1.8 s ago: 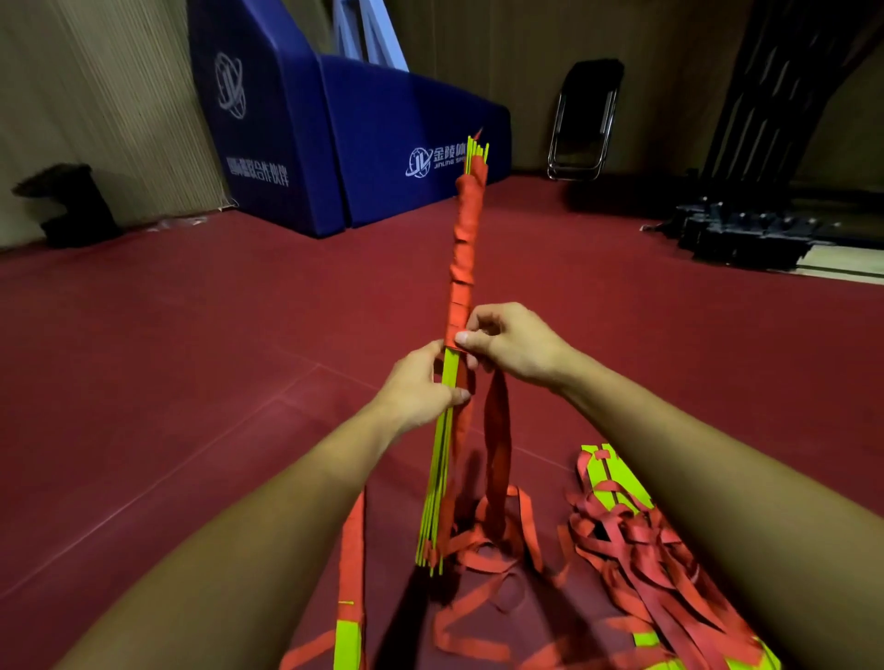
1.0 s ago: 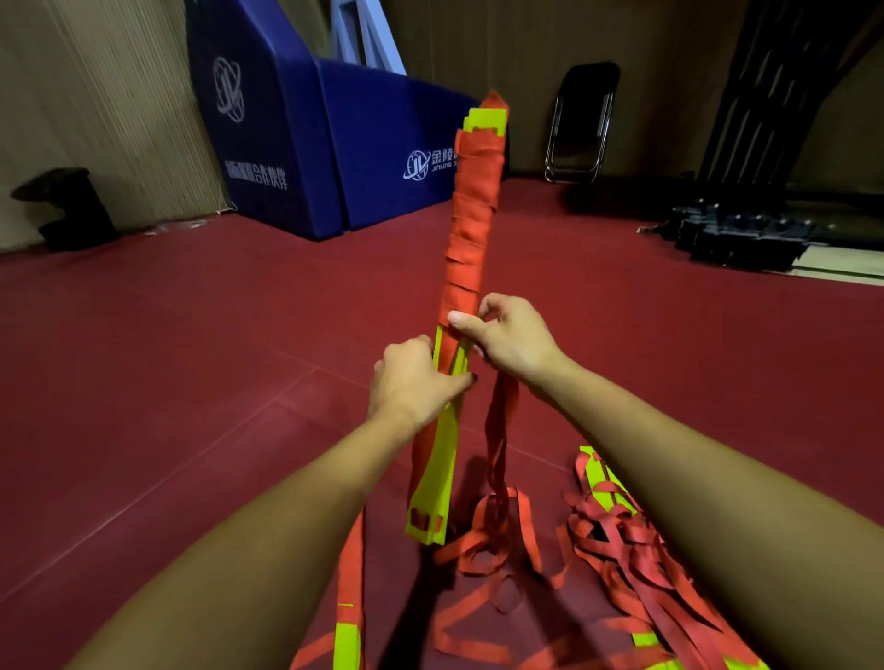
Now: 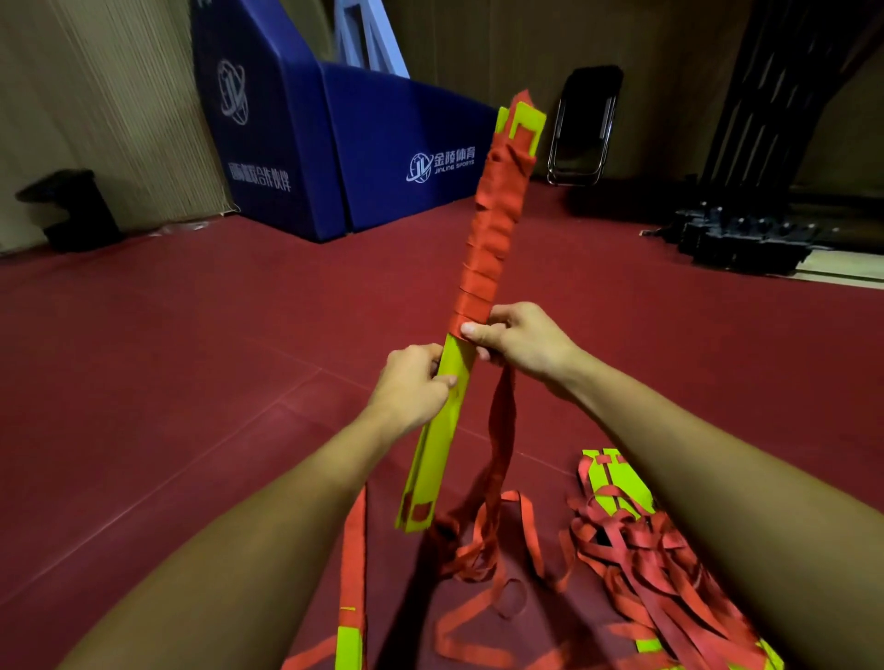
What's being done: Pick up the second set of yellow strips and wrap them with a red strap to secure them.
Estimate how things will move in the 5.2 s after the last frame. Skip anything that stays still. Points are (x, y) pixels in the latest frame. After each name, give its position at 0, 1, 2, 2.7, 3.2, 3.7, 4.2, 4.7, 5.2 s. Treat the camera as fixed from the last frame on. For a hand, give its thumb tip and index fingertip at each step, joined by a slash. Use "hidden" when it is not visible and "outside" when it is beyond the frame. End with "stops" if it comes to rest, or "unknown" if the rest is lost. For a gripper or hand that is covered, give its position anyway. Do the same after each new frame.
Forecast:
bundle of yellow strips: (468, 318) (470, 321) (470, 310) (460, 341) (468, 322) (453, 319) (459, 314) (480, 343) (468, 348)
left hand: (458, 382)/(461, 368) (470, 395)/(487, 366) (471, 395)/(448, 377) (458, 408)/(462, 377) (446, 400)/(457, 374) (469, 393)/(442, 378) (446, 397)/(473, 376) (486, 415)/(458, 375) (451, 414)/(445, 400)
right hand: (462, 327)/(469, 340) (461, 329)/(474, 338) (458, 319)/(478, 339) (461, 339)/(476, 369) (459, 333)/(480, 353) (454, 333)/(473, 358) (449, 336)/(468, 353) (475, 327)/(501, 351) (467, 345)/(473, 371)

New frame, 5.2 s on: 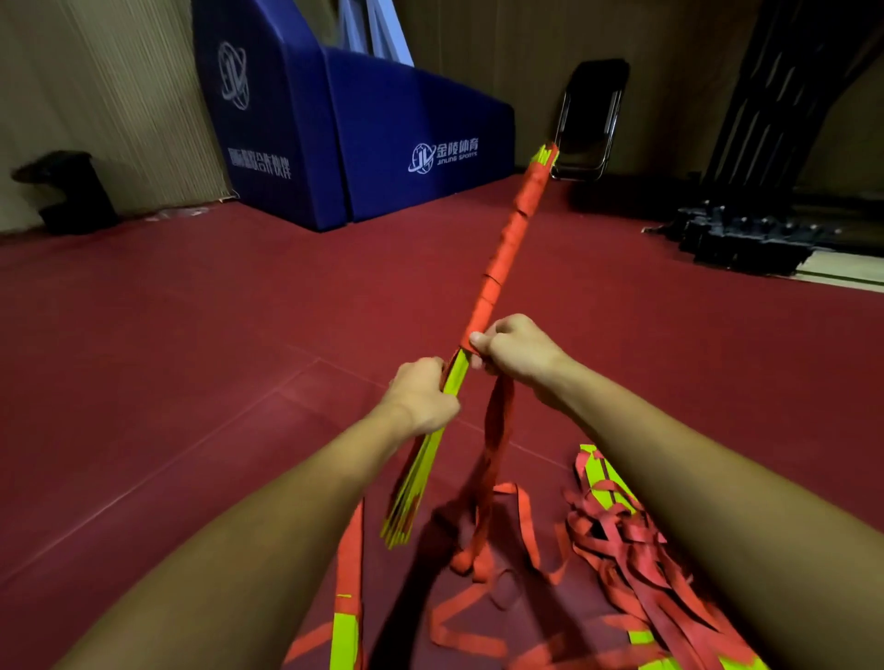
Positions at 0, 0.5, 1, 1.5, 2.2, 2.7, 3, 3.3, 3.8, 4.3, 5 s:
bundle of yellow strips: (471, 340) (478, 330) (485, 329) (483, 311) (478, 298) (481, 310) (484, 303) (482, 297) (483, 297) (476, 308) (467, 328)
red strap: (496, 435) (506, 437) (517, 436) (511, 435) (500, 430) (504, 434) stops
left hand: (452, 405)/(447, 391) (463, 387)/(471, 369) (488, 391)/(446, 371) (476, 379)/(482, 370) (460, 389)/(455, 364) (482, 400)/(484, 362) (465, 400)/(467, 372) (491, 396)/(451, 360) (489, 403)/(486, 368) (465, 407)/(479, 388) (465, 364)/(471, 365)
right hand: (471, 336)/(476, 363) (475, 322)/(490, 346) (479, 319)/(504, 344) (475, 320)/(496, 338) (459, 328)/(471, 340) (470, 321)/(483, 338) (472, 328)/(477, 332) (467, 320)/(486, 331) (471, 328)/(483, 343) (470, 348)/(477, 357) (481, 322)/(486, 348)

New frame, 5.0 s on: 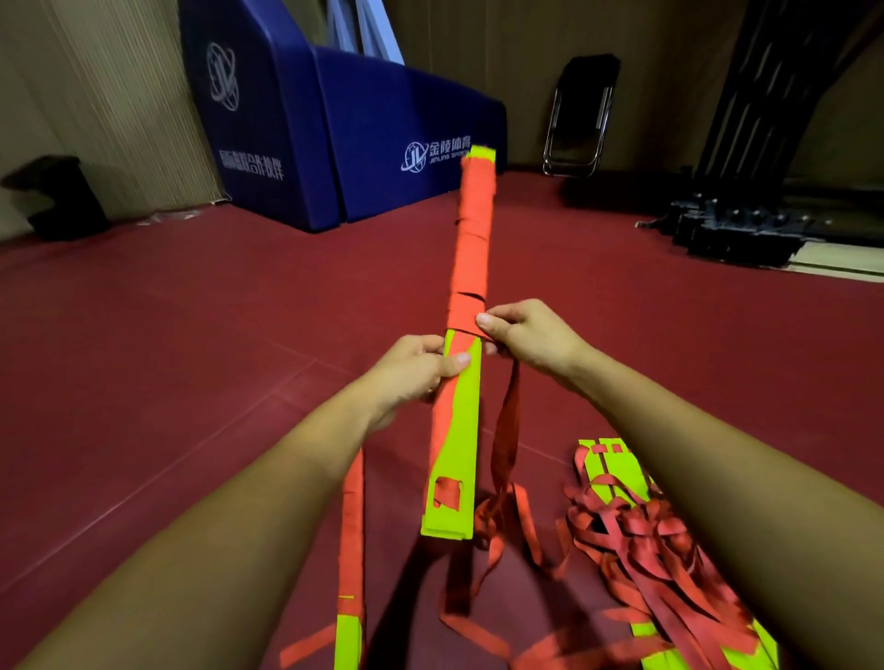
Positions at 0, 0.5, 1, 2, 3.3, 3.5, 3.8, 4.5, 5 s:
bundle of yellow strips: (464, 326) (456, 343) (467, 335) (445, 348) (458, 349) (460, 353) (451, 354) (462, 354) (465, 353)
left hand: (464, 362)/(470, 363) (457, 327)/(467, 340) (448, 346)/(454, 353) (448, 371)/(453, 320) (462, 375)/(473, 330) (467, 397)/(474, 340) (482, 397)/(462, 327) (476, 370)/(453, 350) (489, 378)/(467, 352)
right hand: (479, 320)/(484, 346) (471, 350)/(458, 317) (470, 335)/(464, 344) (471, 338)/(470, 350) (463, 305)/(484, 338) (461, 318)/(469, 337) (467, 320)/(480, 335) (463, 300)/(483, 348) (467, 315)/(479, 335)

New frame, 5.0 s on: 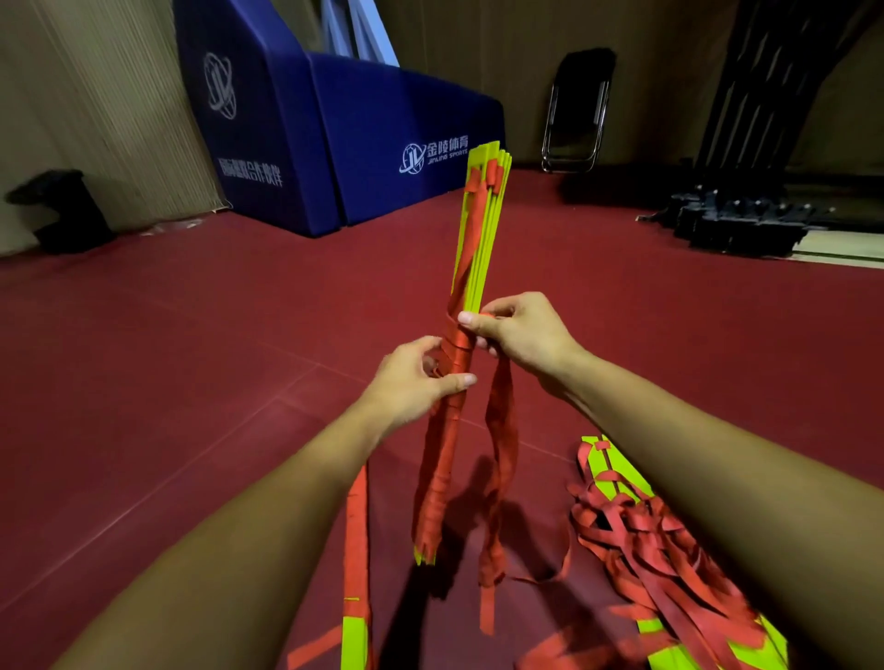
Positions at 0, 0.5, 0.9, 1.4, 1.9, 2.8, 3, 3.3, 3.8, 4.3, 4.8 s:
bundle of yellow strips: (457, 354) (450, 350) (449, 353) (441, 356) (444, 356) (435, 357) (438, 360) (444, 366) (442, 363) (443, 376) (425, 367)
red strap: (503, 435) (499, 434) (494, 435) (492, 433) (496, 439) (491, 434) (480, 434) (489, 429) (507, 434) (483, 436) (499, 427)
left hand: (482, 378)/(460, 352) (467, 367)/(440, 353) (453, 388)/(469, 366) (475, 385)/(430, 357) (457, 370)/(441, 355) (446, 381)/(435, 366) (443, 389)/(448, 361) (460, 401)/(458, 351) (464, 379)/(439, 358) (450, 394)/(458, 368) (463, 380)/(444, 355)
right hand: (458, 315)/(471, 335) (437, 306)/(471, 341) (448, 315)/(461, 334) (454, 318)/(463, 335) (443, 307)/(472, 352) (412, 318)/(461, 353) (422, 314)/(474, 343) (442, 316)/(456, 337) (438, 300)/(473, 346) (426, 323)/(454, 343) (450, 328)/(458, 345)

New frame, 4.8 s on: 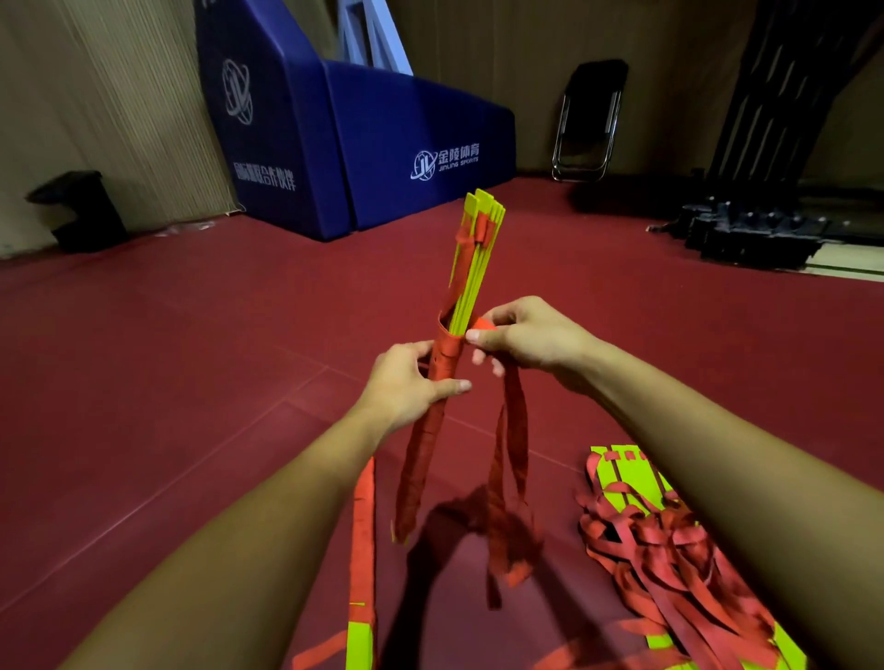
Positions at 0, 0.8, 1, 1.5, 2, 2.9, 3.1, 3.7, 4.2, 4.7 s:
bundle of yellow strips: (441, 373) (449, 375) (451, 375) (440, 368) (456, 375) (454, 372) (448, 368) (451, 378) (453, 381) (461, 394)
red strap: (514, 435) (515, 438) (518, 436) (504, 430) (509, 415) (508, 417) (502, 419) (511, 418) (518, 428) (497, 425)
left hand: (478, 387)/(458, 362) (465, 386)/(457, 367) (463, 388)/(464, 356) (470, 393)/(443, 370) (461, 404)/(477, 363) (473, 380)/(457, 357) (460, 379)/(463, 321) (464, 397)/(474, 309) (478, 385)/(465, 322) (467, 394)/(485, 369)
right hand: (466, 335)/(474, 352) (455, 304)/(487, 350) (450, 305)/(491, 346) (460, 306)/(485, 340) (457, 303)/(485, 341) (460, 296)/(484, 333) (470, 296)/(479, 327) (469, 293)/(491, 329) (473, 295)/(496, 342) (461, 292)/(478, 333)

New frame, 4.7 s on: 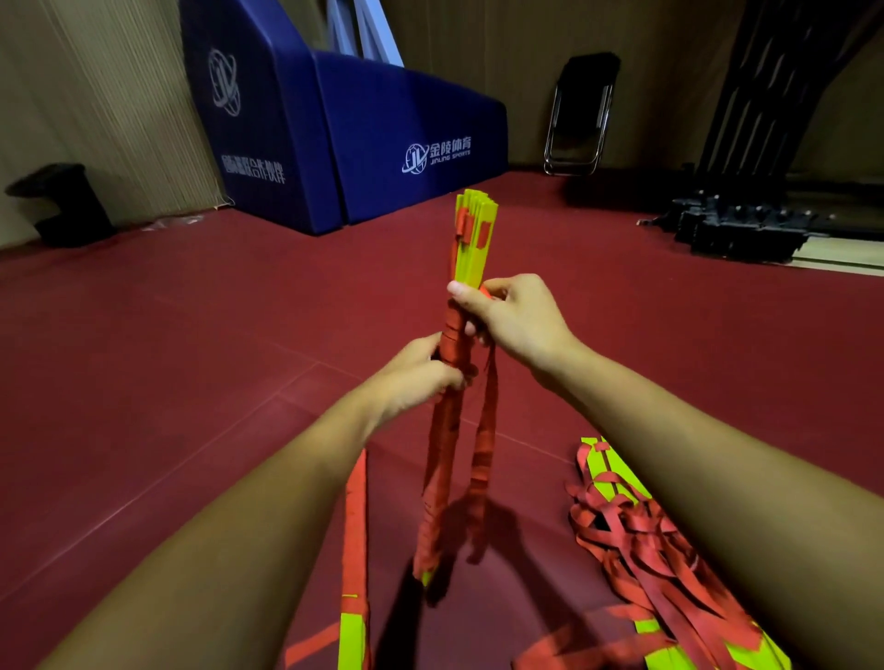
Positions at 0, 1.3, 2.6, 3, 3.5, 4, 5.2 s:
bundle of yellow strips: (450, 384) (439, 379) (426, 376) (432, 376) (438, 380) (432, 380) (448, 388)
red strap: (486, 414) (519, 405) (514, 383) (505, 397) (520, 375) (515, 393) (523, 383)
left hand: (456, 385)/(475, 359) (463, 388)/(457, 320) (455, 373)/(429, 344) (451, 368)/(444, 304) (468, 386)/(457, 327) (458, 366)/(445, 333) (461, 386)/(467, 346)
right hand: (450, 282)/(467, 323) (452, 295)/(480, 314) (475, 297)/(483, 305) (441, 288)/(474, 307) (470, 285)/(480, 309) (441, 281)/(479, 308) (445, 288)/(496, 320)

